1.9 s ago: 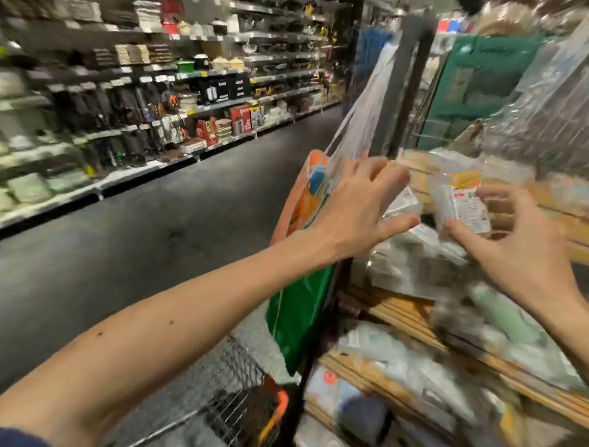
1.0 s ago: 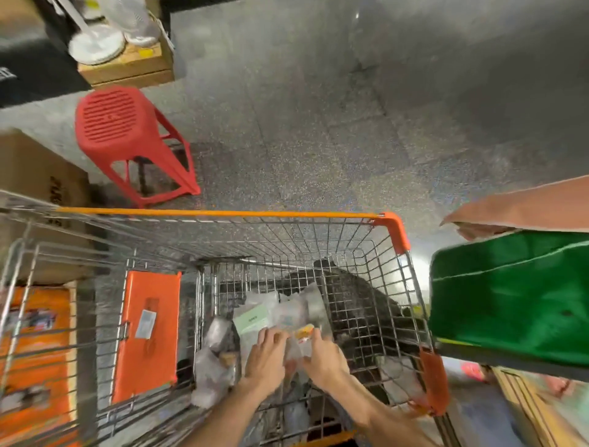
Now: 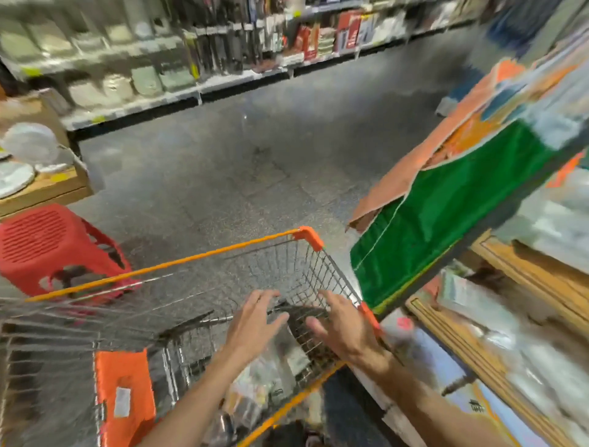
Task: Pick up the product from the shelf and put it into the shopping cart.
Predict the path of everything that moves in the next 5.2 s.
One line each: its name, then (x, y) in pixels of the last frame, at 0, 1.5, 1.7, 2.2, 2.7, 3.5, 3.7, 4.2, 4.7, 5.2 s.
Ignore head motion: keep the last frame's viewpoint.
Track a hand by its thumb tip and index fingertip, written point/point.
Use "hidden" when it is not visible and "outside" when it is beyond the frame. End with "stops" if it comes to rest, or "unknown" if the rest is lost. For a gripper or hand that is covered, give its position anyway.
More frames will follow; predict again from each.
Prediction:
small clear box with orange label: hidden outside outside outside (388, 245) (272, 338) (260, 337) hidden hidden hidden
small clear box with orange label: hidden outside hidden outside (422, 252) (293, 337) (281, 339) hidden hidden hidden
left hand: (289, 311)/(281, 293) outside outside outside (395, 259)/(380, 231) (275, 343)/(271, 322) (270, 338)/(259, 333) (359, 237)/(350, 215) outside outside

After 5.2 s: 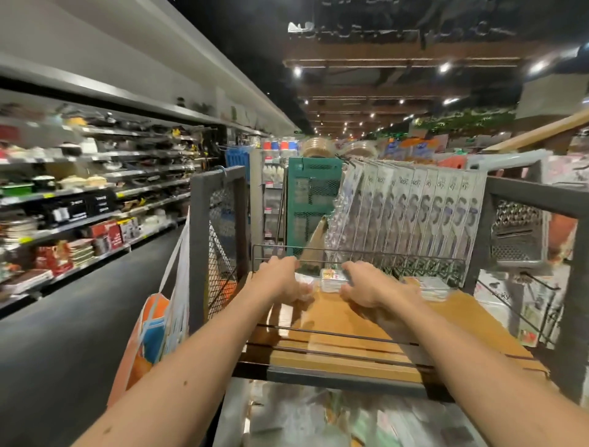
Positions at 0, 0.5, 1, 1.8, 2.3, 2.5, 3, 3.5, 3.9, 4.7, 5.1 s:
small clear box with orange label: (305, 280) (313, 281) (145, 404) hidden hidden hidden hidden hidden hidden hidden hidden
small clear box with orange label: (333, 280) (336, 277) (226, 376) hidden hidden hidden hidden hidden hidden hidden hidden
small clear box with orange label: (410, 312) (410, 312) (410, 312) (410, 312) (410, 312) (410, 312) (410, 312) (410, 312) (414, 291) (413, 279) (134, 425)
small clear box with orange label: (431, 288) (431, 288) (431, 288) (431, 288) (431, 288) (431, 288) (431, 288) (431, 288) (414, 287) (419, 285) (248, 380)
left hand: (314, 289)/(296, 265) (327, 291)/(308, 274) outside/(144, 397) unknown
right hand: (339, 286)/(344, 268) (335, 283)/(343, 267) (209, 421)/(223, 381) unknown

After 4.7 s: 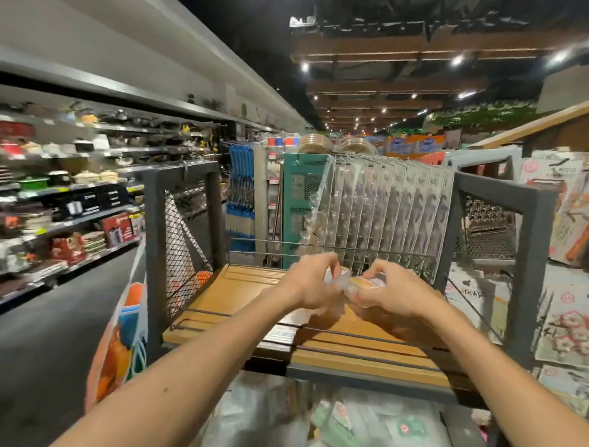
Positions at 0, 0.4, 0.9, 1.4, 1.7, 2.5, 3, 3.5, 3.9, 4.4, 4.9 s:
small clear box with orange label: (339, 279) (48, 369) hidden hidden hidden hidden hidden hidden hidden hidden hidden
small clear box with orange label: (364, 285) (205, 341) outside hidden hidden hidden hidden hidden hidden hidden hidden
small clear plastic box: hidden hidden hidden hidden hidden hidden hidden hidden (350, 424) outside outside
small clear plastic box: hidden hidden hidden hidden hidden hidden hidden hidden (369, 409) outside outside
left hand: (347, 281)/(338, 277) (83, 386)/(90, 355) unknown
right hand: (350, 293)/(365, 283) (69, 431)/(119, 369) unknown

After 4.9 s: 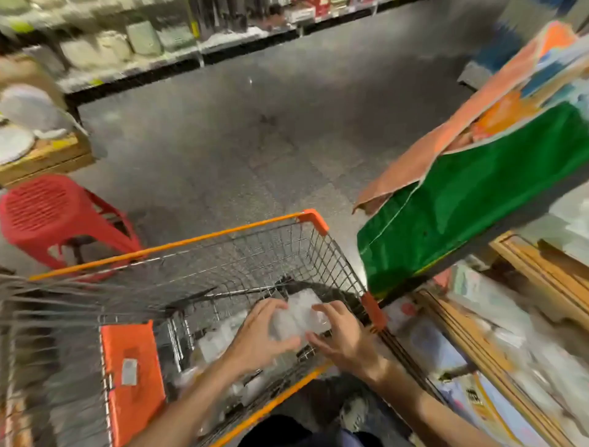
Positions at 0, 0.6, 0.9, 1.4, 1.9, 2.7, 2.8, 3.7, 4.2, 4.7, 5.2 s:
small clear plastic box: (286, 323) (211, 380) (204, 390) hidden hidden hidden hidden hidden hidden hidden hidden
small clear plastic box: (309, 311) (223, 366) (213, 382) hidden hidden hidden hidden hidden hidden hidden hidden
frosted pack with green label: outside outside outside outside outside outside outside (324, 310) (214, 391) (205, 410) hidden
frosted pack with green label: outside outside outside outside outside outside outside (380, 312) (233, 351) (228, 364) hidden
left hand: (302, 341)/(291, 309) (217, 399)/(204, 363) (196, 411)/(197, 372) (331, 301)/(337, 286) outside outside outside (318, 314)/(321, 298) (188, 401)/(187, 383) (174, 408)/(171, 399) (243, 313)/(242, 303)
right hand: (304, 333)/(311, 308) (211, 395)/(222, 366) (201, 401)/(212, 369) (347, 328)/(353, 319) outside outside outside (383, 350)/(402, 315) (227, 372)/(241, 336) (226, 378)/(242, 351) (282, 346)/(292, 317)

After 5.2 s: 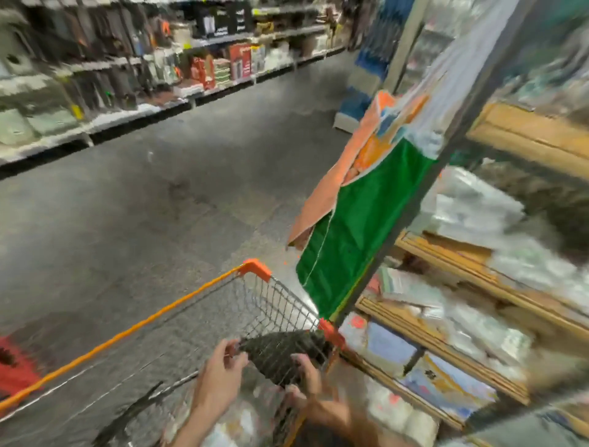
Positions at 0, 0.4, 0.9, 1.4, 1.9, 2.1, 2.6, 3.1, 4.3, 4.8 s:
frosted pack with green label: (495, 238) (495, 238) (495, 238) (502, 240) (529, 250) (460, 272) (187, 408) outside hidden hidden
small clear plastic box: hidden hidden (573, 230) (555, 220) outside (558, 238) (267, 371) outside hidden hidden
left hand: (246, 358)/(244, 348) (451, 294)/(453, 279) (525, 249)/(536, 221) (504, 235)/(523, 221) (497, 236)/(534, 216) (449, 255)/(464, 251) (178, 433)/(179, 436) outside (455, 277)/(445, 253) (504, 216)/(491, 196)
right hand: (292, 382)/(295, 349) (511, 323)/(520, 305) (587, 254)/outside (543, 228)/(561, 208) outside (543, 256)/(545, 225) (267, 387)/(258, 355) outside (497, 287)/(505, 276) (551, 238)/(570, 218)

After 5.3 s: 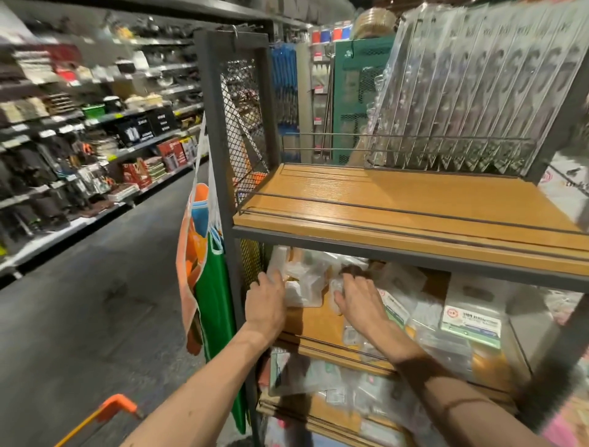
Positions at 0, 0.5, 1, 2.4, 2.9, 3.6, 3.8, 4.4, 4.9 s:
frosted pack with green label: (277, 265) (261, 304) outside outside hidden hidden hidden hidden hidden
small clear plastic box: (338, 292) (302, 323) outside outside hidden hidden hidden hidden hidden
small clear box with orange label: hidden hidden hidden hidden hidden (370, 331) (369, 324) (323, 317) outside
small clear box with orange label: hidden hidden hidden hidden hidden (382, 349) (381, 344) (349, 343) outside
left hand: (271, 290)/(271, 268) (238, 341)/(242, 291) outside outside outside/(149, 442) (366, 334)/(369, 314) (367, 326)/(371, 313) (313, 319)/(323, 296) outside
right hand: (337, 287)/(342, 274) (301, 317)/(309, 300) outside outside outside (401, 355)/(406, 345) (397, 353)/(398, 344) (358, 346)/(362, 324) outside

